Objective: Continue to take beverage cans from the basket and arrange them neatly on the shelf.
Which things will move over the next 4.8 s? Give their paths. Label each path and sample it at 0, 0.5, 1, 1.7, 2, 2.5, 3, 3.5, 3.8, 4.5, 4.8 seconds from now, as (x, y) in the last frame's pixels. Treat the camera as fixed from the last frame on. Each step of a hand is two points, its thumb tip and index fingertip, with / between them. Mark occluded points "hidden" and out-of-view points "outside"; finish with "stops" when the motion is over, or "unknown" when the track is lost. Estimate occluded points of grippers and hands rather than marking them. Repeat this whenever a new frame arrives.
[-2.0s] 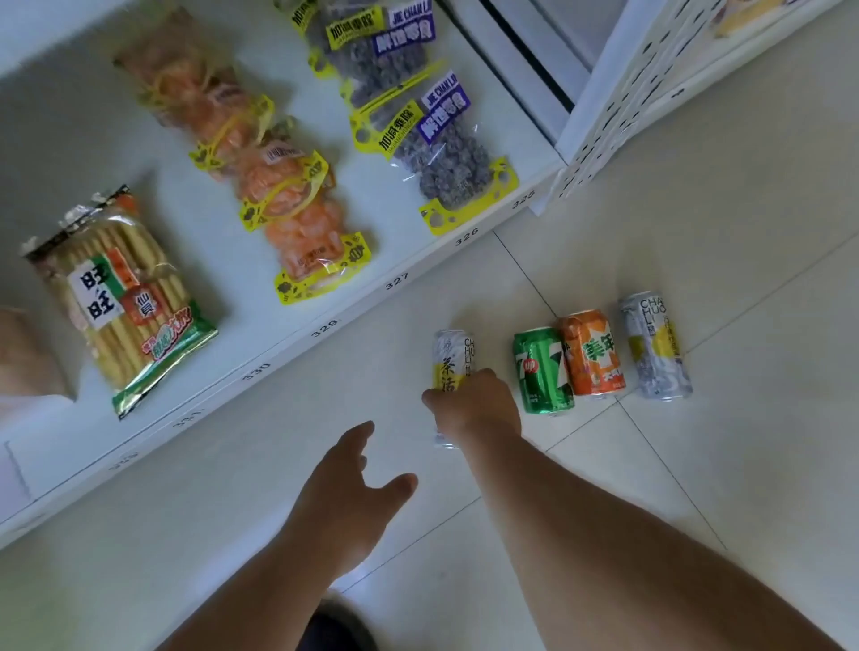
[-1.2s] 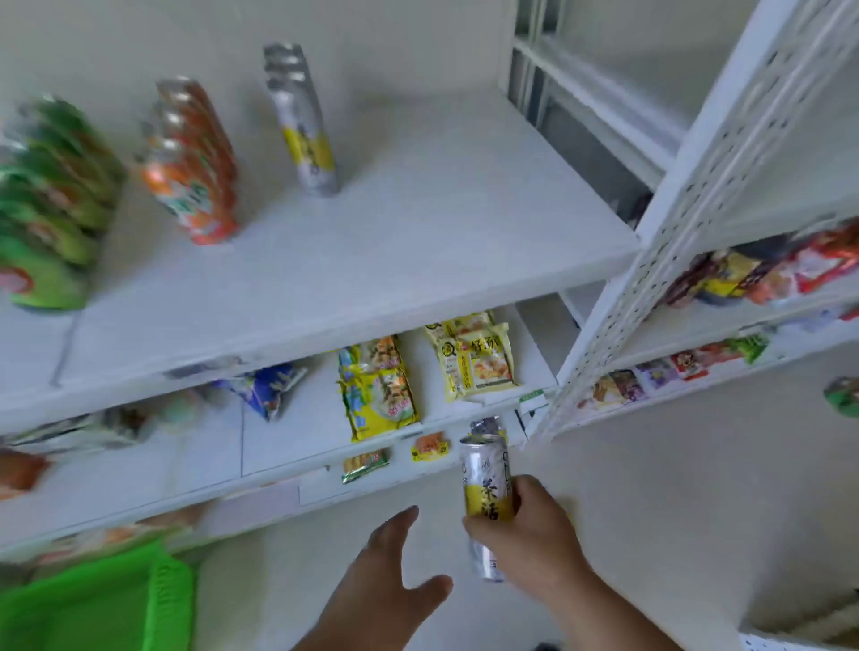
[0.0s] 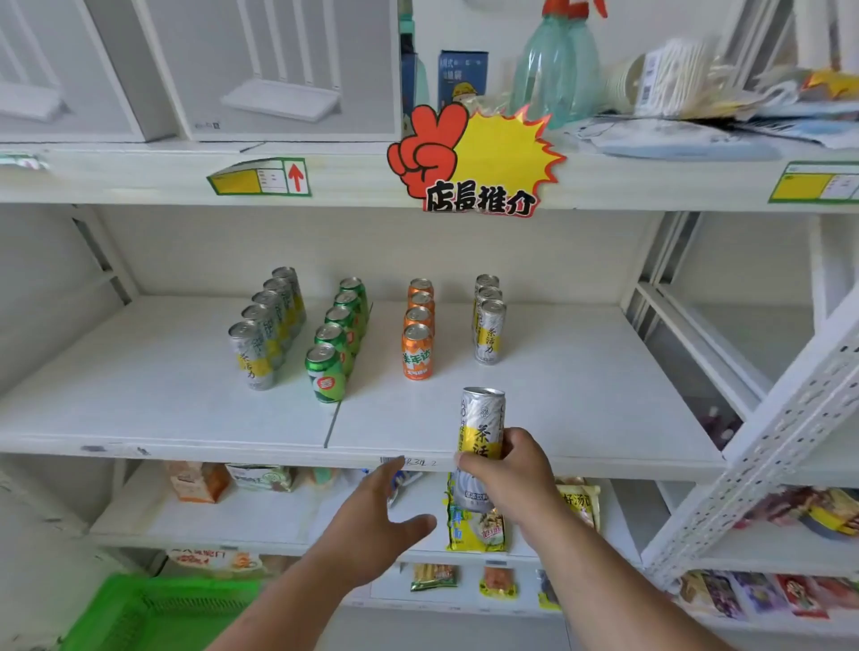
silver and yellow can: (479, 447) (479, 399) (490, 364) (496, 355) (493, 349) stops
left hand: (436, 513)/(401, 449) (451, 448)/(426, 399) (471, 407)/(449, 366) (481, 400)/(460, 362) (481, 390)/(459, 352) (485, 388)/(462, 353) (472, 456)/(459, 408) (503, 609)/(490, 543) outside/(525, 584) outside outside
right hand: (458, 457)/(479, 446) (462, 408)/(481, 404) (474, 376)/(492, 371) (479, 376)/(498, 364) (480, 369)/(497, 360) (481, 370)/(498, 359) (497, 435)/(530, 417) (586, 643)/(618, 635) outside outside outside

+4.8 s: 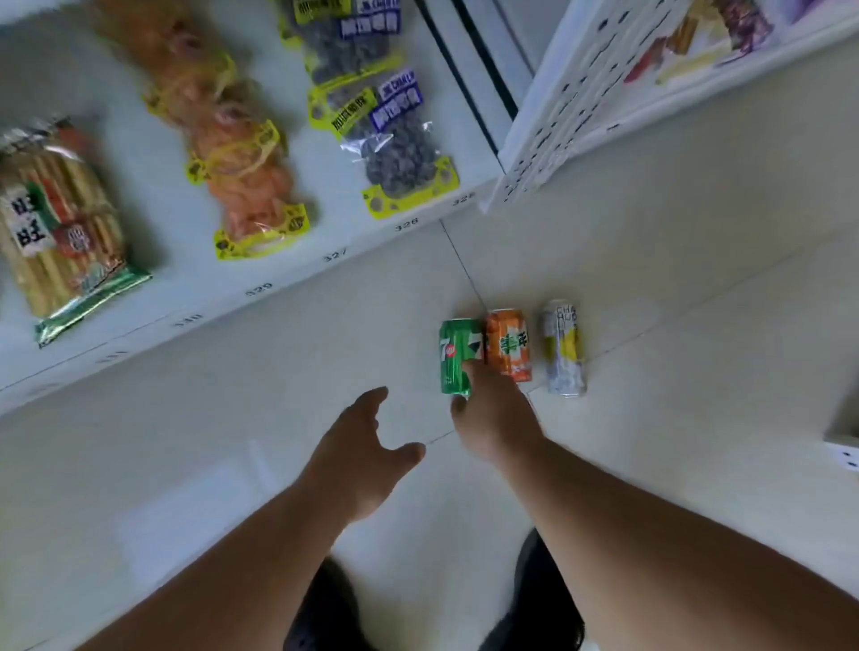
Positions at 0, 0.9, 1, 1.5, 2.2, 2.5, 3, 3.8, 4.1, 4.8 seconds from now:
green 7-Up can: (460, 354) (429, 366) (434, 372) hidden hidden hidden hidden hidden hidden hidden
left hand: (423, 442)/(382, 378) (397, 432)/(352, 365) (408, 448)/(349, 362) unknown
right hand: (456, 394)/(463, 371) (400, 368)/(439, 362) (396, 377)/(440, 366) unknown

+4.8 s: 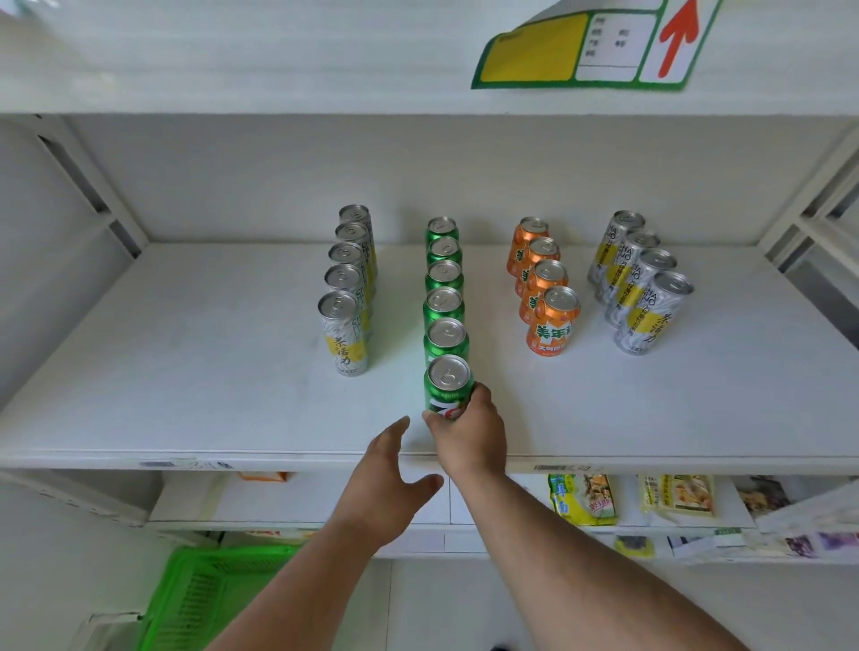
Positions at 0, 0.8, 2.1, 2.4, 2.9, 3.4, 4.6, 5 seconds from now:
orange Mirinda can: (667, 650) (667, 650) (667, 650) (667, 650) (667, 650) (663, 648) outside outside
left hand: (438, 473)/(402, 412) (447, 520)/(410, 442) outside outside/(708, 633) outside/(663, 626) outside/(630, 636) outside/(804, 610) outside
right hand: (424, 410)/(460, 391) (444, 475)/(494, 427) outside outside outside outside outside/(851, 626) outside

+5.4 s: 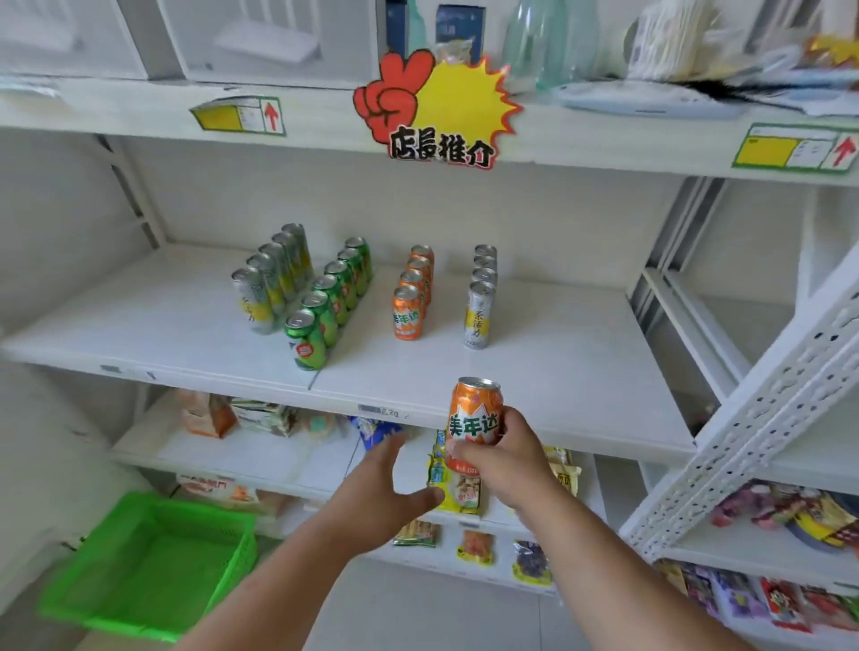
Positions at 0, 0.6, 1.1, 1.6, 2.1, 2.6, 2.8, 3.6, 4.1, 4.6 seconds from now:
orange Mirinda can: (474, 424) (401, 371) (408, 350) (402, 348) (403, 346) (405, 332) stops
left hand: (443, 486)/(403, 425) (358, 411)/(340, 364) (379, 379)/(358, 341) (383, 375)/(363, 340) (384, 377)/(365, 342) (382, 368)/(366, 334) (381, 370)/(365, 335) (384, 526)/(389, 464) outside/(509, 587) outside/(547, 640)
right hand: (449, 445)/(476, 421) (373, 384)/(403, 365) (383, 361)/(410, 346) (381, 362)/(407, 340) (380, 356)/(408, 345) (382, 340)/(412, 331) (383, 345)/(416, 336) (427, 545)/(477, 540) outside outside

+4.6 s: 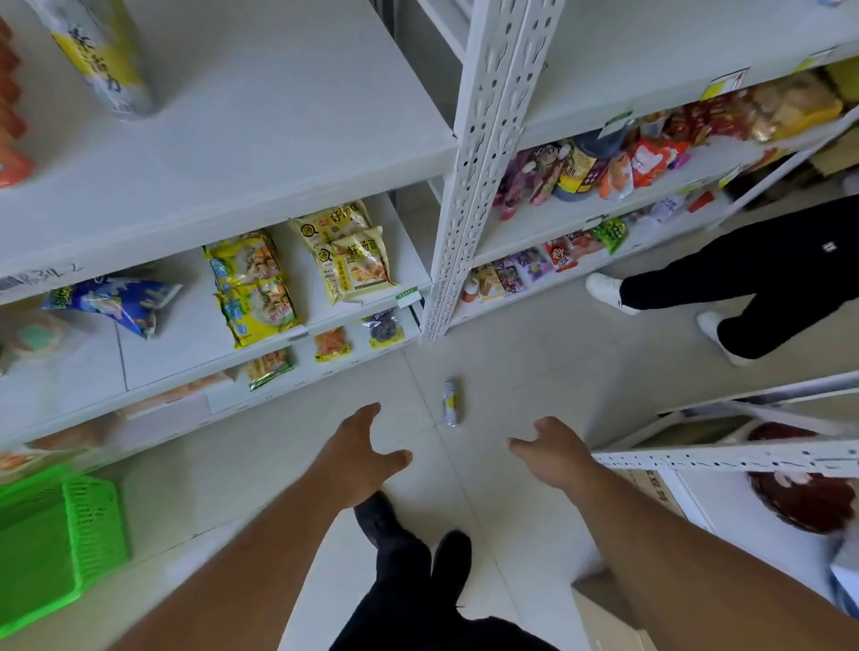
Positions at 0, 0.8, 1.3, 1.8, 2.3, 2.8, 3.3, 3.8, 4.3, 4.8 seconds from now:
silver and yellow can: (451, 401) (451, 401) (448, 403) (435, 404) (429, 382) (396, 301) (290, 205) (113, 141) (109, 113) (128, 112)
left hand: (410, 451)/(376, 398) (436, 417)/(417, 397) (437, 418)/(421, 400) (422, 416)/(406, 399) (428, 400)/(407, 379) (401, 342)/(350, 304) (315, 291)/(238, 225) (121, 241)/(12, 163) (100, 197)/(8, 129) (125, 185)/(51, 131)
right hand: (504, 436)/(536, 423) (465, 403)/(476, 400) (445, 411)/(459, 410) (429, 409)/(437, 409) (425, 392)/(435, 395) (385, 322)/(396, 304) (277, 236)/(298, 200) (72, 170)/(114, 129) (73, 137)/(114, 107) (105, 149)/(134, 109)

